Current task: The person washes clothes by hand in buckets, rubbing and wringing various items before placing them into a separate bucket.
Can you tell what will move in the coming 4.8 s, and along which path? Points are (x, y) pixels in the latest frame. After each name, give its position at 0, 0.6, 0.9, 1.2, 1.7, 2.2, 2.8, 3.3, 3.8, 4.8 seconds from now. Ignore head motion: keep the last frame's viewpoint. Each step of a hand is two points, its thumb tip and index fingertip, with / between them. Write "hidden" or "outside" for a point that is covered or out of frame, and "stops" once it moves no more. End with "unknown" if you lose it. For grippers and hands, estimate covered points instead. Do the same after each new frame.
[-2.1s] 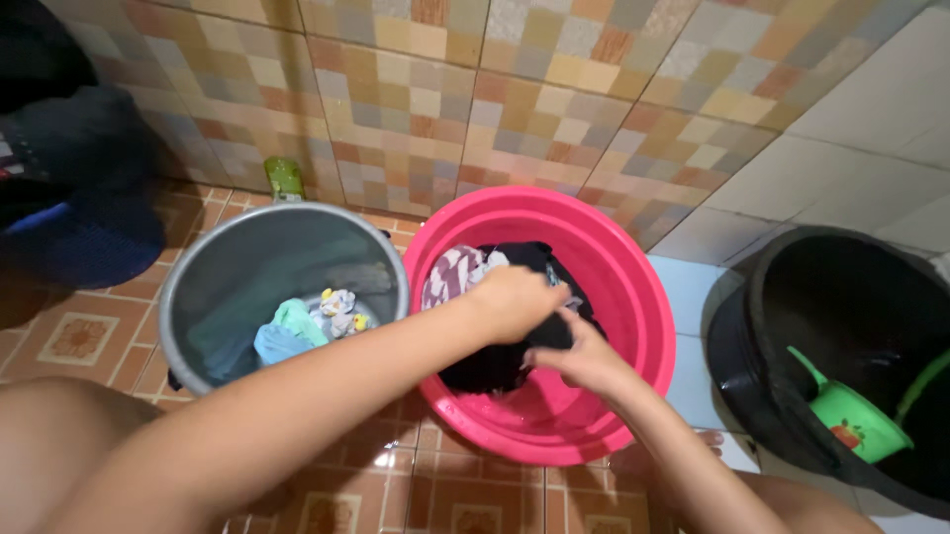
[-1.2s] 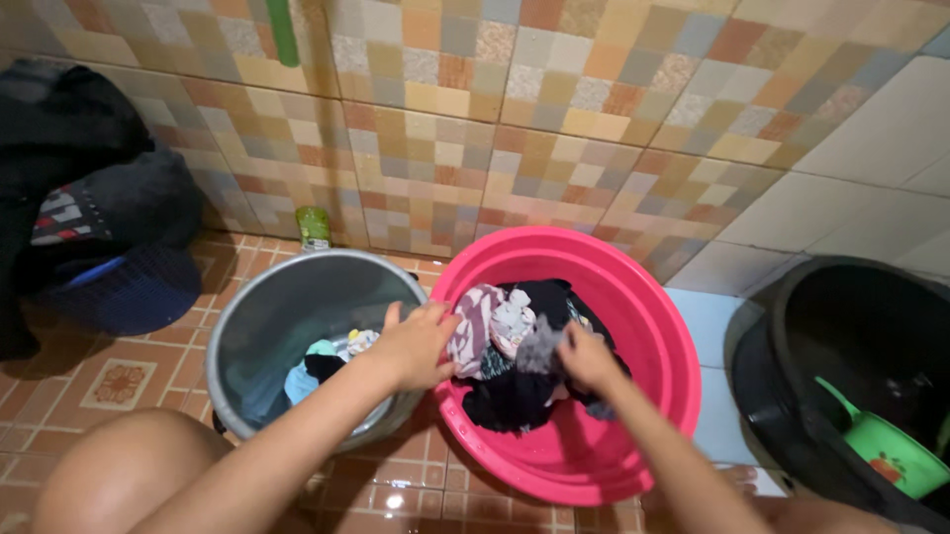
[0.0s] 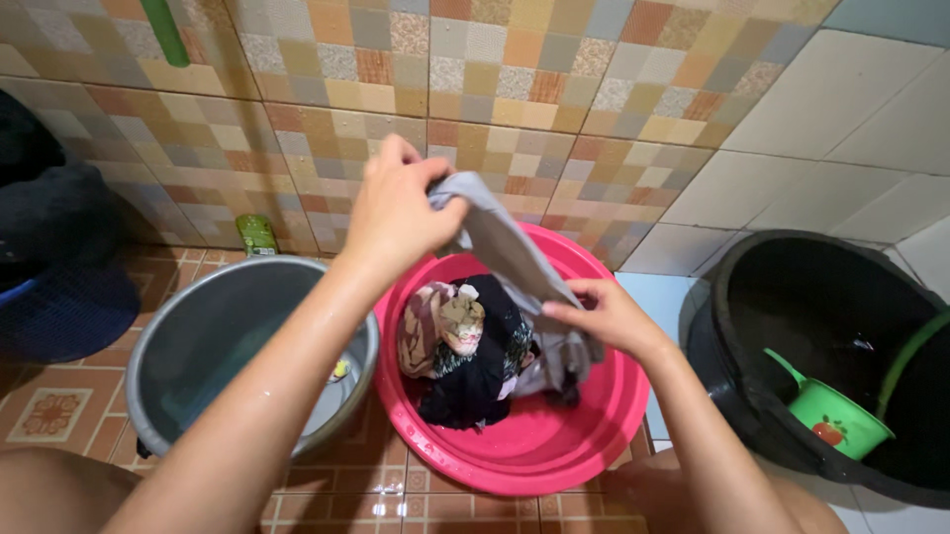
gray underwear: (522, 279) (505, 329) (501, 344) (487, 332) (477, 375) (533, 359) (526, 342) (534, 355) (500, 347) hidden
left hand: (455, 200)/(447, 187) (488, 233)/(471, 229) (512, 245)/(479, 234) (400, 339)/(407, 327) (469, 314)/(465, 308) (476, 400)/(481, 305) (521, 413)/(533, 404) (538, 396)/(550, 373) (486, 331)/(522, 349) (509, 368)/(524, 323)
right hand: (549, 310)/(547, 305) (555, 319)/(515, 339) (501, 386)/(488, 382) (558, 303)/(558, 306) (502, 374)/(521, 329) (536, 345)/(518, 329) (571, 296)/(563, 284) (570, 291)/(563, 281) (532, 325)/(519, 292) (500, 379)/(505, 375)

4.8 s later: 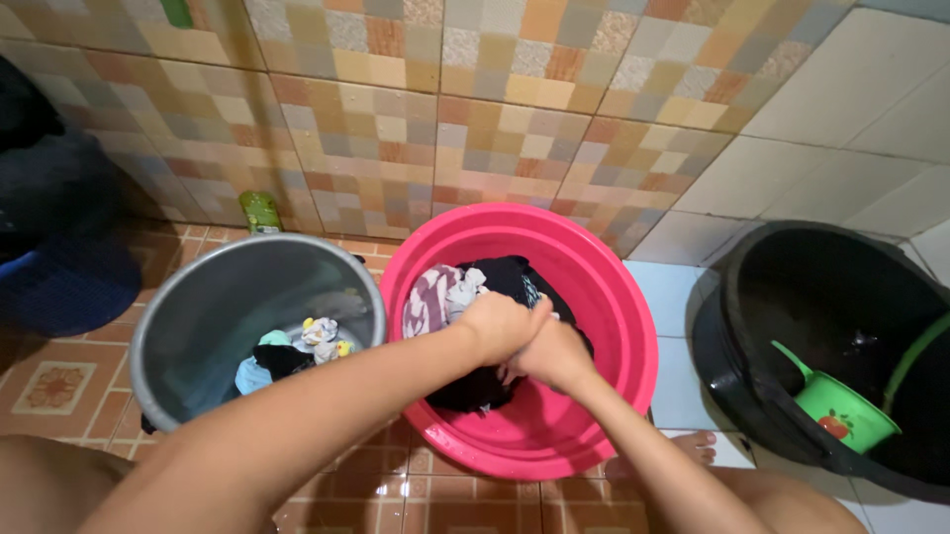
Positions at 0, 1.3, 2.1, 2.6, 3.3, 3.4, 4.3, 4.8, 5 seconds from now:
gray underwear: hidden hidden (506, 284) (545, 295) (540, 323) (540, 313) (290, 352) stops
white striped underwear: (468, 288) (468, 288) (468, 288) hidden hidden hidden (466, 286) (503, 248) (508, 291)
left hand: (520, 353)/(536, 308) (542, 322)/(543, 315) (543, 277)/(519, 247) (568, 324)/(587, 295) (536, 343)/(570, 298) (535, 333)/(557, 286) (341, 297)/(321, 256) (499, 298)/(459, 198) (515, 328)/(515, 293)
right hand: (510, 364)/(515, 360) (507, 345)/(527, 353) (516, 308)/(527, 285) (511, 324)/(519, 325) (495, 349)/(501, 346) (501, 351)/(498, 348) (474, 287)/(484, 275) (566, 200)/(555, 208) (595, 214)/(578, 222)

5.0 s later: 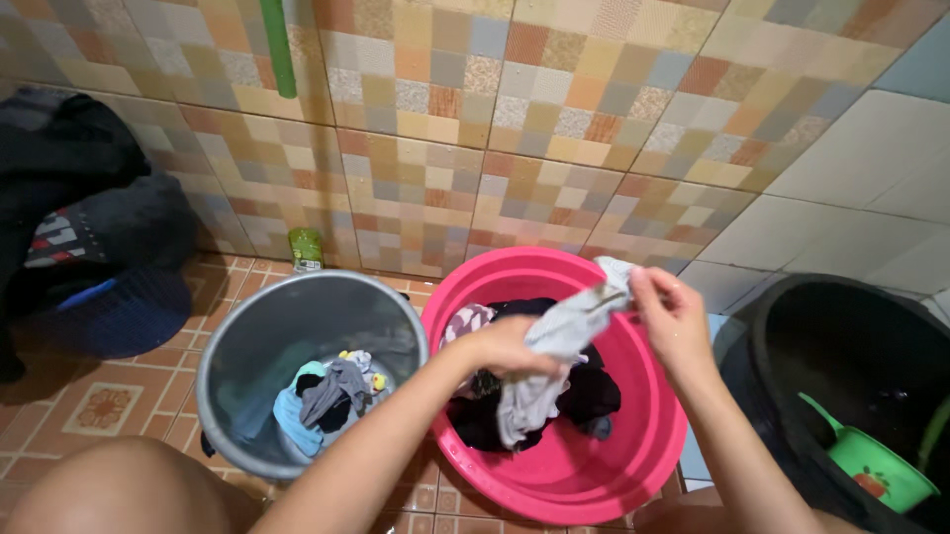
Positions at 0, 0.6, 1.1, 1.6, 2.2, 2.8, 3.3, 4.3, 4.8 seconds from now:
white striped underwear: (557, 341) (561, 354) (551, 380) (575, 324) (573, 375) (534, 370) hidden hidden (540, 326)
left hand: (560, 377)/(556, 343) (531, 345)/(541, 323) (521, 360)/(526, 329) (565, 303)/(561, 290) (568, 406)/(588, 393) (560, 360)/(567, 362) (550, 401)/(551, 366) (548, 398)/(563, 361) (539, 343)/(551, 321)
right hand: (641, 274)/(624, 281) (672, 309)/(677, 293) (598, 341)/(598, 335) (613, 315)/(609, 295) (632, 319)/(629, 298) (601, 415)/(568, 372) (545, 392)/(561, 396) (533, 402)/(546, 399) (540, 396)/(557, 358)

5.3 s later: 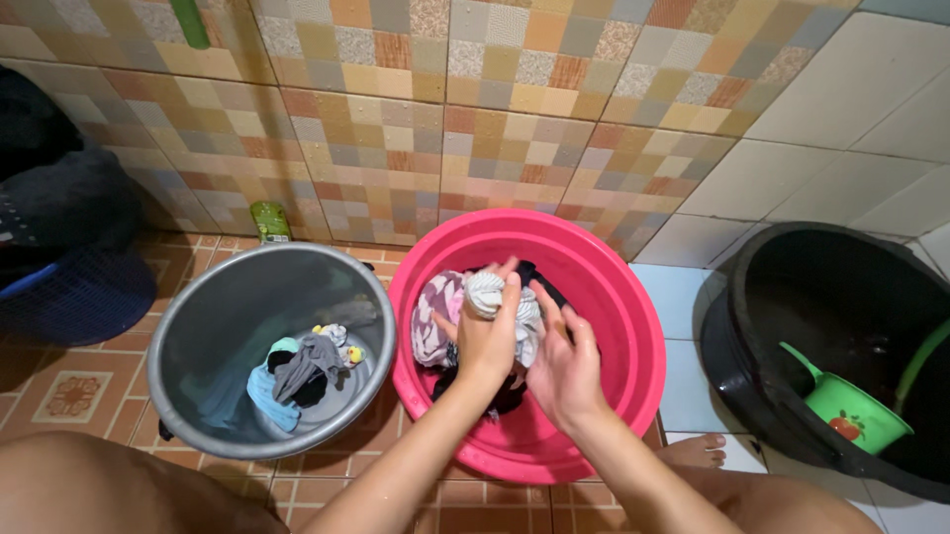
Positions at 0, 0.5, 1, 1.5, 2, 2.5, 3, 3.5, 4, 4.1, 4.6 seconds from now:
white striped underwear: (503, 304) (533, 291) (539, 298) (437, 306) (323, 375) stops
small pink and white garment: (475, 310) (475, 310) (475, 310) (475, 310) (468, 306) (477, 322) (496, 351) (515, 367) (525, 364) (522, 353) (528, 352)
left hand: (517, 282)/(512, 264) (564, 295)/(561, 306) (568, 302)/(557, 309) (455, 297)/(454, 293) (345, 309)/(306, 256) (490, 372)/(493, 316) (481, 318)/(516, 338) (516, 399)/(503, 389) (504, 370)/(505, 358) (498, 366)/(496, 354) (511, 363)/(508, 350)
right hand: (565, 318)/(525, 290) (573, 301)/(540, 298) (576, 305)/(541, 306) (505, 345)/(500, 358) (478, 322)/(499, 325) (519, 296)/(516, 286) (531, 370)/(513, 311) (522, 374)/(512, 339) (504, 385)/(507, 373) (506, 387)/(515, 343) (514, 360)/(522, 346)

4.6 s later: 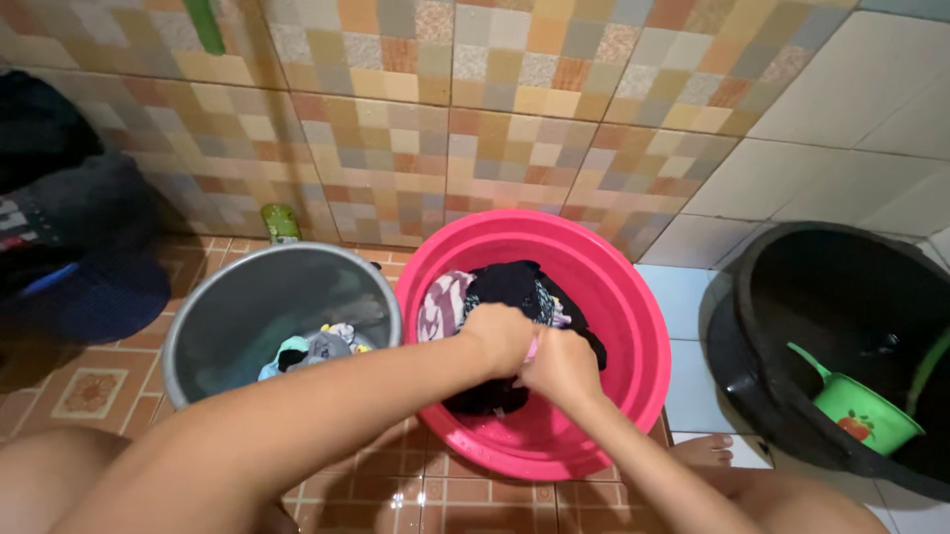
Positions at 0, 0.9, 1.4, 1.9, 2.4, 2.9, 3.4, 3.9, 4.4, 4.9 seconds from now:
small pink and white garment: (531, 350) (602, 334) (561, 322) (311, 274) (254, 386) stops
black and teal patterned dress: (509, 289) (509, 289) (509, 289) (509, 289) (492, 314) (470, 252) (481, 223) (591, 136) (801, 119) (642, 198)
left hand: (515, 363)/(512, 351) (598, 322)/(599, 309) (552, 305)/(568, 289) (326, 307)/(309, 255) (352, 315)/(343, 270) (496, 230)/(486, 208) (539, 32)/(531, 26) outside (575, 135)/(581, 18) outside
right hand: (518, 360)/(525, 346) (557, 355)/(574, 344) (547, 346)/(557, 316) (524, 363)/(543, 354) (539, 268)/(550, 257) (582, 130)/(587, 101) (599, 137)/(604, 102) outside outside outside

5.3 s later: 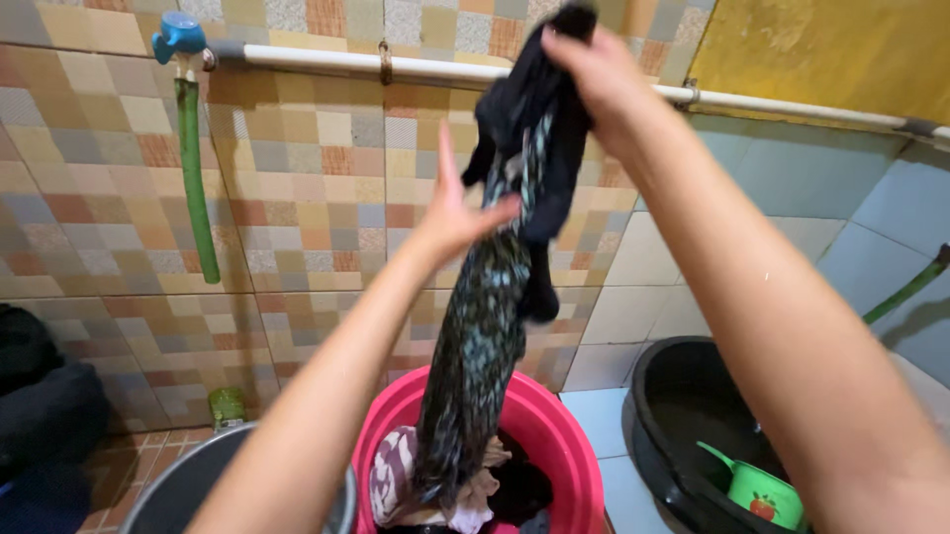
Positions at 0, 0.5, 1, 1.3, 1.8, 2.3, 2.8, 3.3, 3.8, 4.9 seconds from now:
black and teal patterned dress: (493, 282) (542, 256) (472, 363) (458, 389) (431, 390) (474, 396) (477, 356) (480, 364) (448, 378) (449, 385)
left hand: (517, 214)/(449, 139) (497, 347)/(494, 337) (513, 310)/(499, 249) (491, 303)/(472, 275) (409, 380)/(471, 380) (464, 423)/(486, 437) (407, 415)/(485, 443) (477, 435)/(459, 401) (426, 423)/(458, 424) (465, 395)/(469, 370)
right hand: (545, 47)/(535, 52) outside (597, 405)/(611, 337) (479, 343)/(490, 324) (454, 447)/(442, 419) (530, 375)/(492, 381) (502, 413)/(525, 374) (512, 420)/(500, 413) (489, 433)/(520, 387) (484, 477)/(470, 450)

